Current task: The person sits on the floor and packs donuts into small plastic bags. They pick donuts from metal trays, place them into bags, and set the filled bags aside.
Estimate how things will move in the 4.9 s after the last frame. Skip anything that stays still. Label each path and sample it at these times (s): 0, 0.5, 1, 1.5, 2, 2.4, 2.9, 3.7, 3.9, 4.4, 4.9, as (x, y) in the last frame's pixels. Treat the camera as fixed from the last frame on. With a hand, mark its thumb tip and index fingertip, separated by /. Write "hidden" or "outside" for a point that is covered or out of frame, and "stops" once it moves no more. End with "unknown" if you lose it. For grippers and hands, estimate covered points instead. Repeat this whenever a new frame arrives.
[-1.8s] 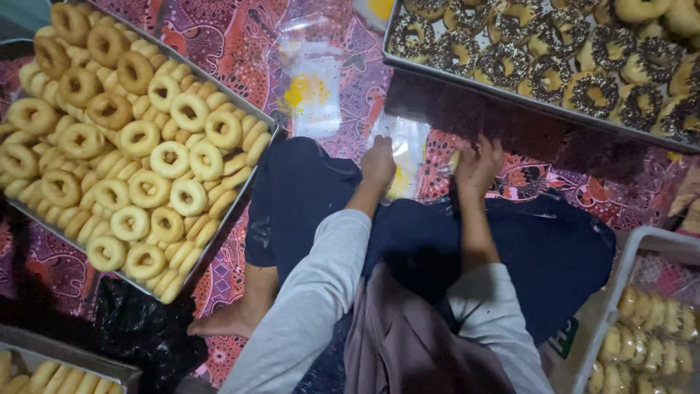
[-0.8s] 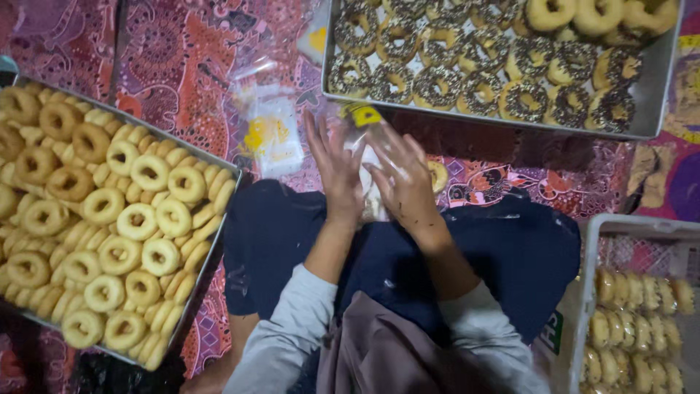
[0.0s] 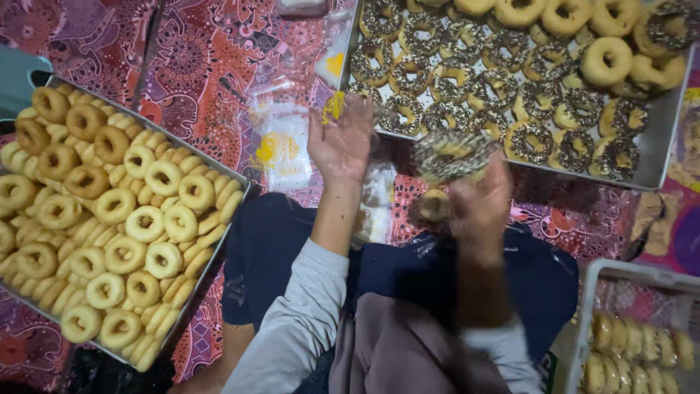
chocolate sprinkle donut: (452, 155) (405, 189) (391, 182) (375, 180) (372, 174) (326, 254) (298, 268) (296, 255) (302, 270) (302, 242) (448, 200)
clear plastic bag with yellow logo: (341, 114) (344, 128) (361, 152) (371, 165) (370, 174) (326, 249) (297, 264) (296, 253) (298, 259) (302, 243) (448, 200)
clear plastic bag with yellow logo: hidden hidden hidden hidden hidden (342, 239) (342, 239) (342, 239) (342, 239) (342, 239) (374, 205)
left hand: (312, 111)/(335, 99) (310, 136)/(329, 120) (317, 146)/(343, 122) (339, 146)/(368, 129) (386, 237)/(379, 217) (306, 261)/(307, 255) (276, 243)/(284, 239) (262, 267)/(256, 251) (258, 254)/(272, 247) (270, 253)/(272, 259) (363, 197)/(362, 185)
right hand: (457, 164)/(474, 127) (395, 214)/(416, 183) (392, 207)/(405, 179) (396, 214)/(397, 184) (383, 204)/(389, 173) (329, 253)/(325, 239) (285, 274)/(271, 262) (307, 273)/(306, 246) (306, 256)/(299, 247) (322, 245)/(325, 244) (456, 190)/(469, 181)

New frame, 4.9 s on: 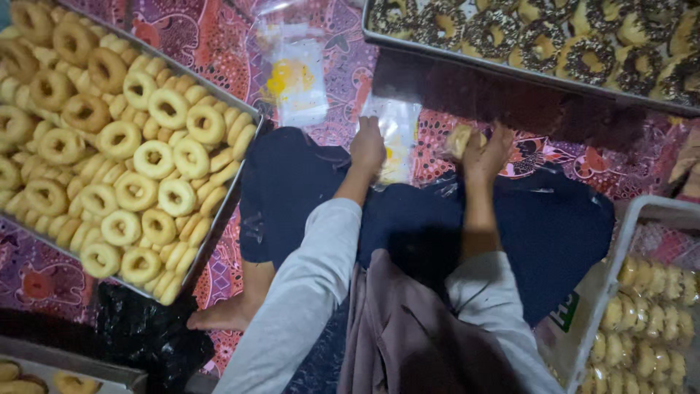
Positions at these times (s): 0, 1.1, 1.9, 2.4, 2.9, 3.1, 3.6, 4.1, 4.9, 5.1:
chocolate sprinkle donut: (465, 141) (477, 150) stops
clear plastic bag with yellow logo: (465, 141) (477, 150) stops
chocolate sprinkle donut: outside outside (391, 86) (375, 69) (289, 221) (292, 218) (308, 207) (310, 219) (319, 207) (311, 186)
clear plastic bag with yellow logo: (392, 140) (385, 74) (354, 50) (367, 77) (262, 234) (263, 231) (281, 223) (284, 235) (307, 208) (296, 197)
left hand: (376, 136)/(375, 123) (370, 66)/(355, 44) (311, 50)/(331, 30) (398, 141)/(353, 87) (271, 185)/(284, 189) (282, 186)/(278, 176) (292, 190)/(297, 183) (294, 184)/(296, 173) (294, 184)/(302, 179) (282, 182)/(288, 183)
right hand: (477, 127)/(492, 117) (417, 89)/(415, 79) (401, 115)/(415, 72) (381, 97)/(399, 50) (300, 212)/(301, 209) (298, 207)/(295, 198) (315, 172)/(300, 145) (306, 194)/(289, 170) (339, 181)/(322, 171) (336, 166)/(326, 169)

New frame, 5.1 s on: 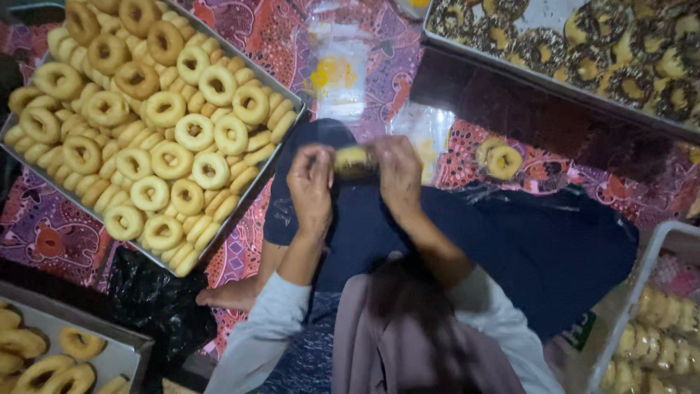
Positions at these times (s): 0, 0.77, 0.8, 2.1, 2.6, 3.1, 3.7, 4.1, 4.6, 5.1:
bagged donut: (489, 152) hidden hidden (608, 152) hidden hidden hidden hidden hidden hidden
chocolate sprinkle donut: (503, 162) hidden hidden (508, 149) hidden hidden hidden hidden hidden hidden
clear plastic bag with yellow logo: (503, 162) hidden hidden (508, 149) hidden hidden hidden hidden hidden hidden
chocolate sprinkle donut: (354, 163) (487, 140) (500, 140) (522, 142) hidden hidden hidden hidden hidden hidden
clear plastic bag with yellow logo: (354, 163) (485, 141) (497, 141) (509, 143) hidden hidden hidden hidden hidden hidden
white plastic crate: (656, 317) (656, 317) (656, 317) (656, 317) outside (663, 348) outside outside outside outside
left hand: (327, 155)/(332, 157) (451, 133)/(445, 128) (462, 131)/(456, 128) (516, 132)/(524, 131) (491, 129)/(474, 101) (634, 212)/(633, 205) outside outside outside (667, 239)/(698, 232)
right hand: (381, 148)/(370, 150) (497, 140)/(495, 134) (506, 140)/(505, 135) (581, 193)/(577, 183) outside outside (642, 319)/(647, 313) (632, 293)/(636, 286) (674, 290)/(674, 290) (640, 242)/(643, 235)

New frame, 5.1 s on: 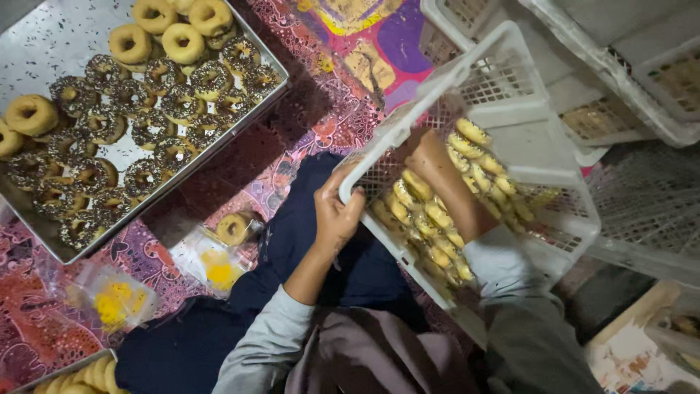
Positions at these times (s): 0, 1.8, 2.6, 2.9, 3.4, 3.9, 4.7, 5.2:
white plastic crate: (470, 184) (426, 194) stops
chocolate sprinkle donut: hidden hidden (154, 166) (154, 166) (154, 166) (157, 151) (91, 348) outside
clear plastic bag with yellow logo: (208, 260) (208, 260) (215, 287) (187, 320) (133, 326) (123, 297) (106, 325) outside
left hand: (358, 191)/(361, 165) (291, 231)/(283, 226) (226, 277)/(223, 275) (183, 318)/(136, 325) (167, 334)/(109, 352) (101, 308)/(103, 300) (120, 319)/(129, 280) outside
right hand: (392, 148)/(390, 140) (397, 151)/(399, 139) (243, 249)/(238, 220) (199, 294)/(192, 287) (177, 322)/(152, 307) (167, 165)/(166, 115) (118, 344)/(81, 330) (173, 374)/(151, 361)

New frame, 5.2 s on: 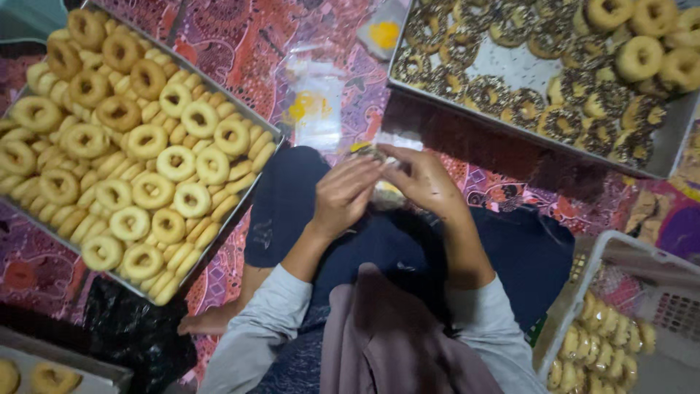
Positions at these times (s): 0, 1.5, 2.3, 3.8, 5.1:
chocolate sprinkle donut: (366, 160) (328, 218) (399, 171) (453, 178) (453, 178)
clear plastic bag with yellow logo: (365, 158) (331, 210) (399, 171) (453, 178) (453, 178)
clear plastic bag with yellow logo: (401, 158) (401, 158) (401, 158) (409, 162) (415, 140)
left hand: (377, 178)/(382, 165) (304, 199)/(312, 194) (381, 169)/(374, 167) (405, 144)/(403, 140) (393, 139)/(394, 130)
right hand: (384, 172)/(379, 146) (346, 203)/(337, 194) (408, 164)/(414, 156) (427, 147)/(437, 128) (431, 163)/(425, 153)

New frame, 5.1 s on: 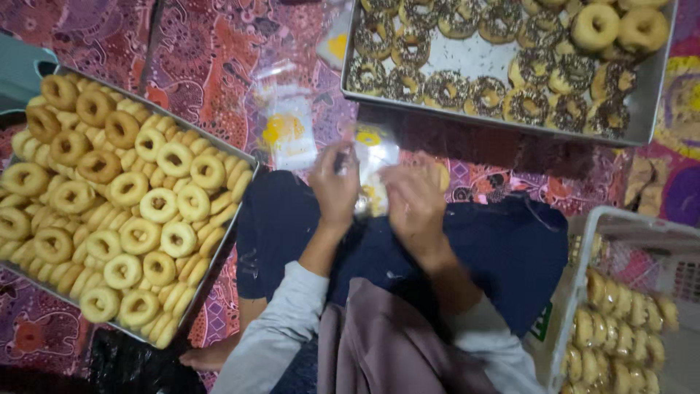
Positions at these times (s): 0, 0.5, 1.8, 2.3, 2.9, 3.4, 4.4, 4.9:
chocolate sprinkle donut: (458, 19) (458, 19) (300, 175) (255, 261) (286, 231) (258, 207) (444, 164) (444, 164)
clear plastic bag with yellow logo: (372, 151) (348, 109) (298, 171) (257, 251) (286, 230) (258, 207) (444, 164) (444, 164)
clear plastic bag with yellow logo: (373, 195) (373, 195) (373, 195) (373, 195) (373, 195) (373, 195) (375, 168) (366, 171)
left hand: (355, 151)/(353, 142) (338, 105)/(329, 98) (333, 195)/(326, 175) (261, 222)/(266, 214) (273, 229)/(266, 214) (253, 220)/(261, 224) (366, 165)/(365, 159) (356, 148)/(360, 147)
right hand: (388, 172)/(380, 164) (409, 99)/(406, 100) (333, 181)/(328, 155) (265, 243)/(260, 233) (308, 235)/(304, 211) (303, 199)/(305, 200) (385, 167)/(391, 158) (371, 149)/(382, 125)

